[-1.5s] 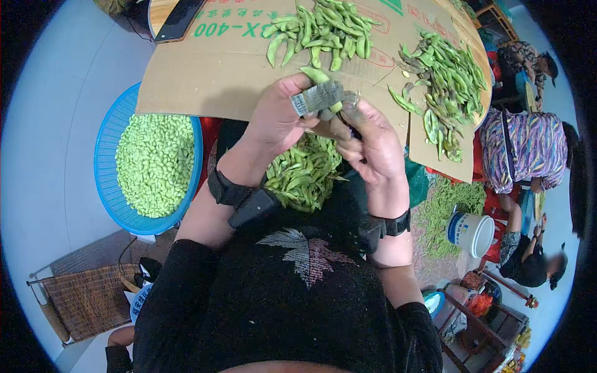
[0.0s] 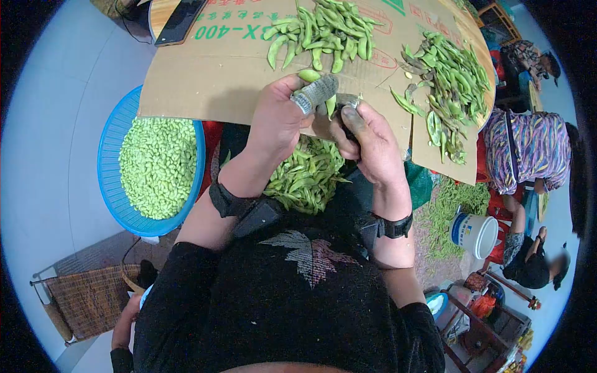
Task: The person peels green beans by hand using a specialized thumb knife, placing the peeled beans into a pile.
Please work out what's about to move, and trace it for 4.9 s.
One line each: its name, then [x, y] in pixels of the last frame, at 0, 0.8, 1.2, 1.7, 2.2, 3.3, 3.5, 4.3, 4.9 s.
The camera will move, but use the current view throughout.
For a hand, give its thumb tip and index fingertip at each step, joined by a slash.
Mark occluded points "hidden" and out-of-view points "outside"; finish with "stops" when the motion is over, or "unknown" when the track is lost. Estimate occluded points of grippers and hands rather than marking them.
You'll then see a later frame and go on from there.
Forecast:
green bean pod: [322, 89] [335, 97] [336, 105] [343, 102] [336, 115] [326, 128] [325, 137] hidden hidden
green bean pod: [317, 59] [317, 59] [317, 59] [317, 59] [317, 59] [317, 59] [317, 59] [319, 60] [315, 79]
left hand: [317, 98]/[324, 82] [315, 98]/[322, 94] [322, 111]/[328, 101] [338, 113]/[341, 99] [326, 118]/[326, 101] [313, 123]/[308, 108] [310, 131]/[314, 112] [131, 134]/[124, 125] [307, 93]/[308, 79]
right hand: [345, 110]/[332, 119] [346, 116]/[340, 113] [341, 126]/[333, 131] [354, 116]/[348, 126] [347, 109]/[343, 93] [337, 114]/[338, 102] [327, 115]/[329, 104] [327, 74]/[342, 73] [335, 94]/[325, 104]

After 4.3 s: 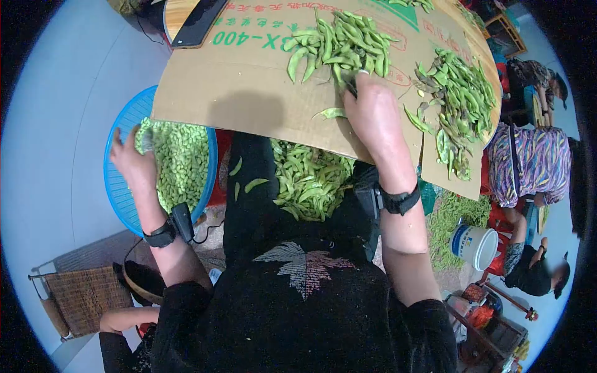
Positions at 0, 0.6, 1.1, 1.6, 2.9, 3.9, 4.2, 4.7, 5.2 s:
green bean pod: [339, 76] [339, 98] [348, 103] [349, 110] [354, 107] [344, 104] [343, 107] [350, 113] [355, 122]
left hand: [143, 137]/[136, 127] [331, 112]/[332, 97] [347, 105]/[344, 107] [356, 122]/[356, 107] [348, 121]/[353, 104] [351, 129]/[347, 107] [333, 119]/[342, 105] [339, 124]/[349, 109] [345, 132]/[347, 113]
right hand: [346, 90]/[360, 90] [358, 115]/[347, 123] [369, 121]/[356, 130] [363, 125]/[353, 126] [365, 128]/[361, 128] [360, 125]/[358, 127] [357, 130]/[349, 132] [362, 129]/[350, 122] [371, 118]/[364, 115]

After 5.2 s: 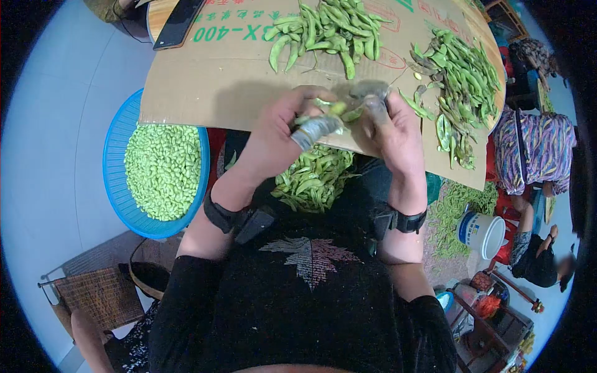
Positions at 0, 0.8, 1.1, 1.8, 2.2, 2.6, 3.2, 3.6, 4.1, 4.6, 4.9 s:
green bean pod: [349, 66] [350, 62] [351, 93] [342, 107] [340, 97] [351, 121] [361, 138] [343, 212] hidden hidden hidden
green bean pod: hidden hidden [328, 64] [328, 64] [328, 64] [328, 64] [328, 64] [330, 65] [339, 92] [336, 113] [341, 126]
left hand: [330, 122]/[331, 101] [289, 83]/[301, 77] [331, 95]/[341, 76] [343, 110]/[348, 96] [351, 110]/[353, 88] [346, 133]/[342, 78] [332, 140]/[334, 122] [275, 87]/[283, 96] [322, 83]/[335, 71] [331, 103]/[327, 102] [330, 116]/[333, 94]
right hand: [358, 105]/[351, 102] [354, 74]/[372, 73] [365, 95]/[351, 102] [354, 118]/[349, 132] [358, 114]/[351, 120] [379, 95]/[387, 73] [361, 113]/[348, 93] [333, 73]/[346, 68] [355, 98]/[342, 108] [352, 112]/[338, 125] [354, 121]/[339, 125]

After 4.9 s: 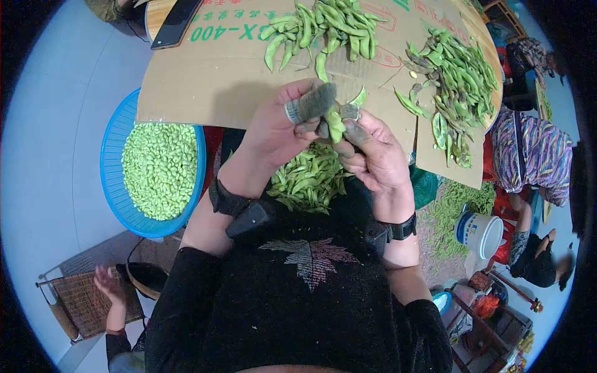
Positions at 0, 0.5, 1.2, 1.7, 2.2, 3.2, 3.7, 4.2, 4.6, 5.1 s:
green bean pod: [334, 123] [339, 102] [332, 92] [321, 92] [311, 93] [313, 218] hidden hidden hidden hidden
green bean pod: [321, 67] [321, 67] [321, 67] [321, 67] [321, 67] [321, 81] [322, 102] [324, 103] [326, 105] [338, 100]
left hand: [323, 113]/[326, 91] [332, 96]/[332, 77] [318, 85]/[329, 76] [331, 97]/[347, 97] [297, 100]/[308, 72] [290, 106]/[300, 90] [295, 90]/[304, 83] [324, 106]/[316, 102] [329, 107]/[330, 99] [328, 112]/[343, 85]
right hand: [347, 118]/[333, 122] [352, 101]/[348, 107] [338, 101]/[355, 105] [340, 130]/[349, 130] [323, 93]/[318, 90] [342, 81]/[344, 67] [339, 108]/[323, 119] [338, 118]/[322, 118] [340, 121]/[331, 127] [357, 104]/[349, 105]

